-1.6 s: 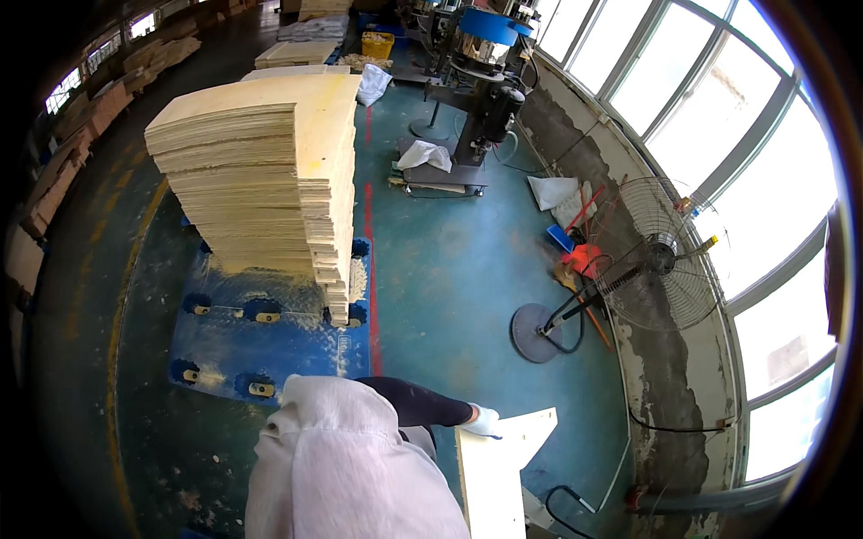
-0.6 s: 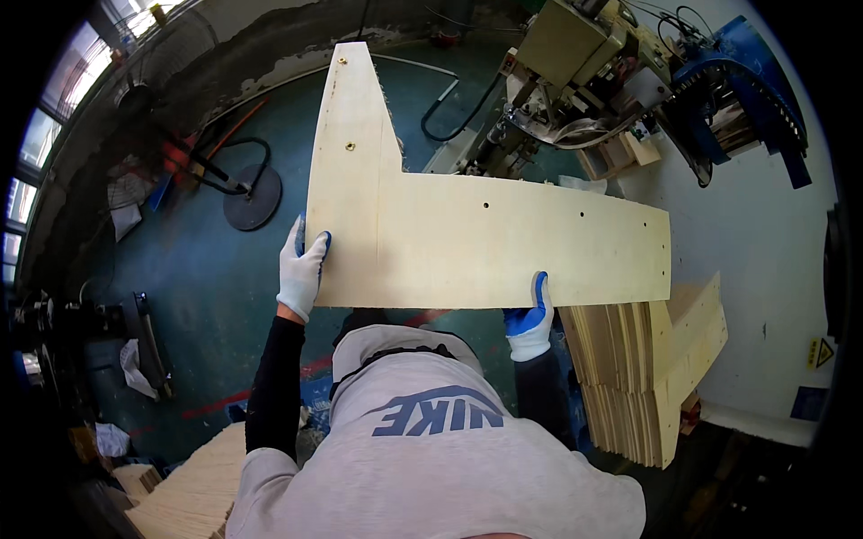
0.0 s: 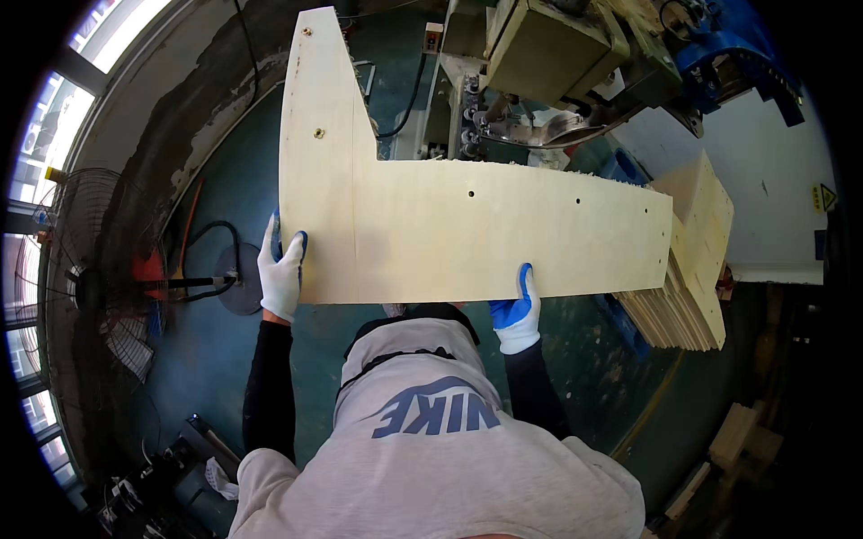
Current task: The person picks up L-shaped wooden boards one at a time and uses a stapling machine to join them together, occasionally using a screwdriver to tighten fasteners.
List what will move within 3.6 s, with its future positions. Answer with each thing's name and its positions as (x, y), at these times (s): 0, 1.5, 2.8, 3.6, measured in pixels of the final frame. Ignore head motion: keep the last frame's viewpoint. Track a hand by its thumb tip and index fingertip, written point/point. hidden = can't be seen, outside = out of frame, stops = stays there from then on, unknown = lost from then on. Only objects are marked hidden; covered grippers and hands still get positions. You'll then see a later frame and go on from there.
L-shaped plywood board: (411, 226) (389, 221) (468, 241) (458, 228)
left hand: (299, 233)/(281, 208) (290, 235)/(276, 214) (404, 311)/(401, 304) (402, 305)/(400, 298)
right hand: (532, 269)/(511, 252) (510, 249)/(492, 238) (567, 197)/(566, 190) (626, 172)/(636, 157)

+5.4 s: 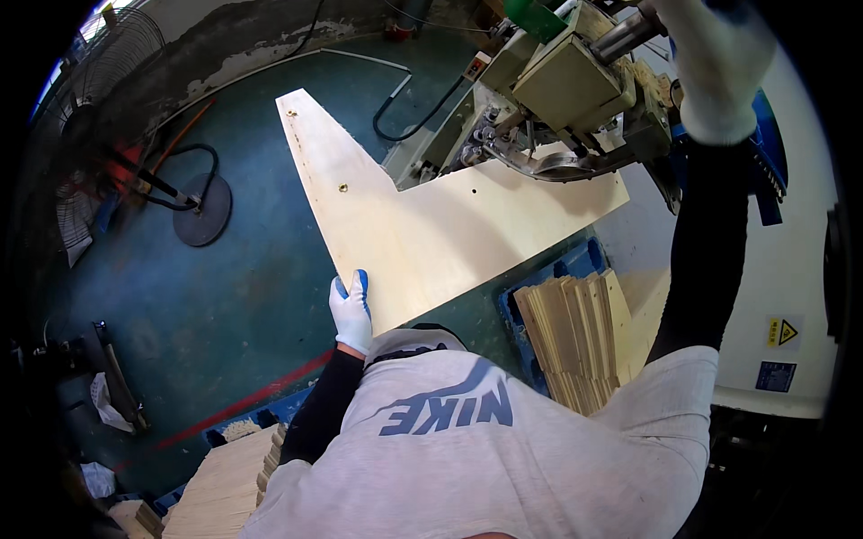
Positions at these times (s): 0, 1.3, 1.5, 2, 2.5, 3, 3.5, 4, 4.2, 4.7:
L-shaped plywood board: (431, 240) (425, 242) (426, 240) (420, 242) (416, 245) (416, 245) (415, 239) (409, 235) (401, 236) (402, 238)
screwdriver with black and red handle: hidden (488, 187) (498, 190) (571, 220) (510, 197) (486, 196) (525, 254) (539, 312) (540, 307) (738, 270)
left hand: (358, 272)/(357, 268) (349, 271)/(352, 268) (350, 268)/(349, 265) (345, 267)/(346, 265) (341, 267)/(342, 265) (342, 266)/(342, 265) (334, 263)/(334, 261) (323, 253)/(323, 248) (317, 251)/(318, 249) (326, 242)/(327, 242)
right hand: outside (486, 197)/(492, 171) (499, 198)/(508, 173) (586, 230)/(616, 213) (515, 208)/(533, 182) (488, 205)/(493, 185) (560, 254)/(574, 230) (581, 284)/(582, 281) (579, 284)/(580, 280) (786, 330)/(812, 265)

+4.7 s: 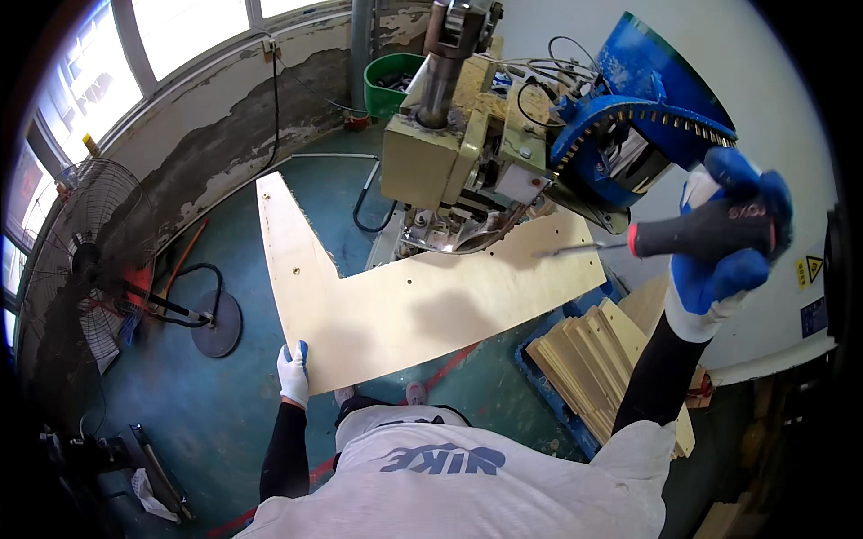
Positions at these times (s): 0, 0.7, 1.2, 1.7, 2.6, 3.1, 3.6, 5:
L-shaped plywood board: (375, 323) (374, 319) (374, 318) (366, 321) (364, 271) stops
screwdriver with black and red handle: (661, 239) (411, 38) (364, 79) (364, 79) hidden hidden hidden hidden
left hand: (307, 339)/(310, 338) (308, 330)/(311, 334) (302, 330)/(306, 333) (283, 329)/(287, 333) (279, 259)/(282, 265) stops
right hand: (752, 276)/(757, 163) (395, 68)/(407, 64) (480, 247)/(501, 224) (496, 329)/(484, 318) (492, 308)/(490, 300) (492, 312)/(490, 303) stops

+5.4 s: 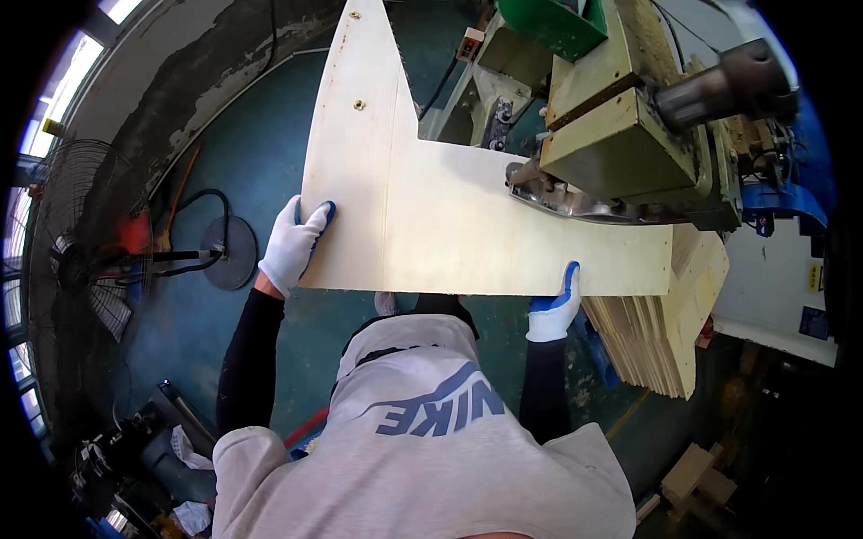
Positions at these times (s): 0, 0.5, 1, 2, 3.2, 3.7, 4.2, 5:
L-shaped plywood board: (438, 216) (437, 212) (426, 261) (297, 266) (269, 249) (271, 243) (275, 237) (260, 245)
screwdriver with black and red handle: hidden hidden hidden hidden (351, 156) (327, 238) (316, 236) (307, 277)
left hand: (329, 205)/(327, 198) (321, 219)/(319, 217) (312, 284)/(313, 278) (221, 269)/(222, 269) (254, 261)/(247, 254) (253, 264)/(245, 260) (263, 265)/(255, 262) (238, 275)/(232, 268)
right hand: (575, 264)/(564, 249) (573, 248)/(561, 232) (565, 269)/(546, 253) (407, 286)/(407, 289) (333, 171)/(328, 143) (329, 234)/(328, 229) (320, 229)/(319, 228) (304, 281)/(306, 271)

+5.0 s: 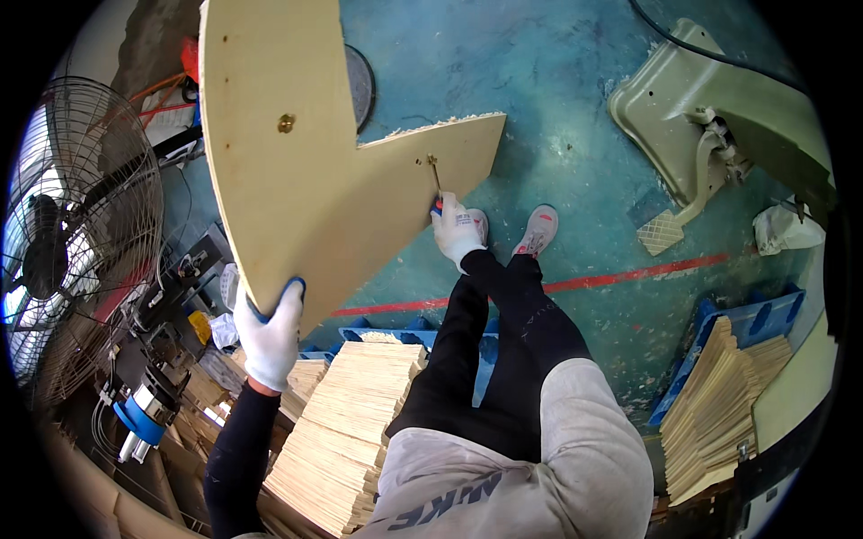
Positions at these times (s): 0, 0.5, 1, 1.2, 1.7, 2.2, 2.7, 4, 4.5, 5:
L-shaped plywood board: (357, 202) (381, 211) (386, 231) (394, 229) (411, 230) (420, 276) (533, 537) outside outside outside
screwdriver with black and red handle: (440, 198) (469, 198) (563, 280) (695, 461) hidden hidden hidden hidden hidden hidden
left hand: (295, 285)/(283, 261) (308, 281)/(295, 264) (337, 271)/(320, 254) (352, 251)/(334, 231) (384, 242)/(372, 224) (384, 286)/(379, 260) outside unknown
right hand: (432, 214)/(441, 196) (460, 209)/(471, 183) (545, 322)/(582, 265) (645, 477)/(711, 440) unknown

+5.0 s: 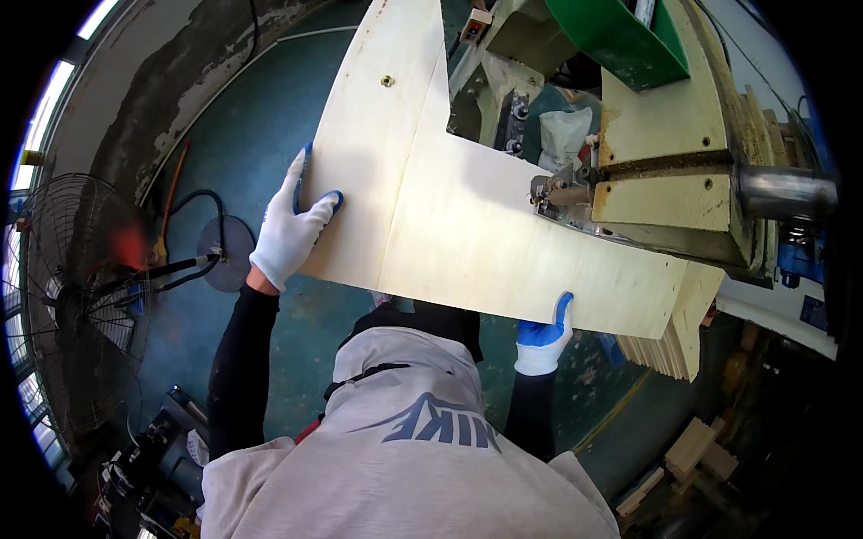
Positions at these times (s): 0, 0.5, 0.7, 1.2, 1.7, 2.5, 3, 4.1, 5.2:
L-shaped plywood board: (452, 218) (454, 214) (452, 213) (450, 212) (422, 250) (382, 272) (328, 256) (310, 222) (342, 404)
left hand: (333, 195)/(309, 151) (337, 183)/(317, 142) (331, 185)/(307, 141) (334, 189)/(310, 148) (303, 232)/(280, 191) (258, 259)/(241, 223) (213, 251)/(199, 221) (207, 213)/(196, 186) (253, 425)/(229, 410)
right hand: (573, 298)/(558, 277) (567, 288)/(556, 268) (570, 285)/(558, 265) (582, 286)/(572, 262) (558, 319)/(545, 294) (561, 325)/(544, 305) (523, 299)/(500, 283) (509, 276)/(491, 258) (590, 304)/(570, 286)

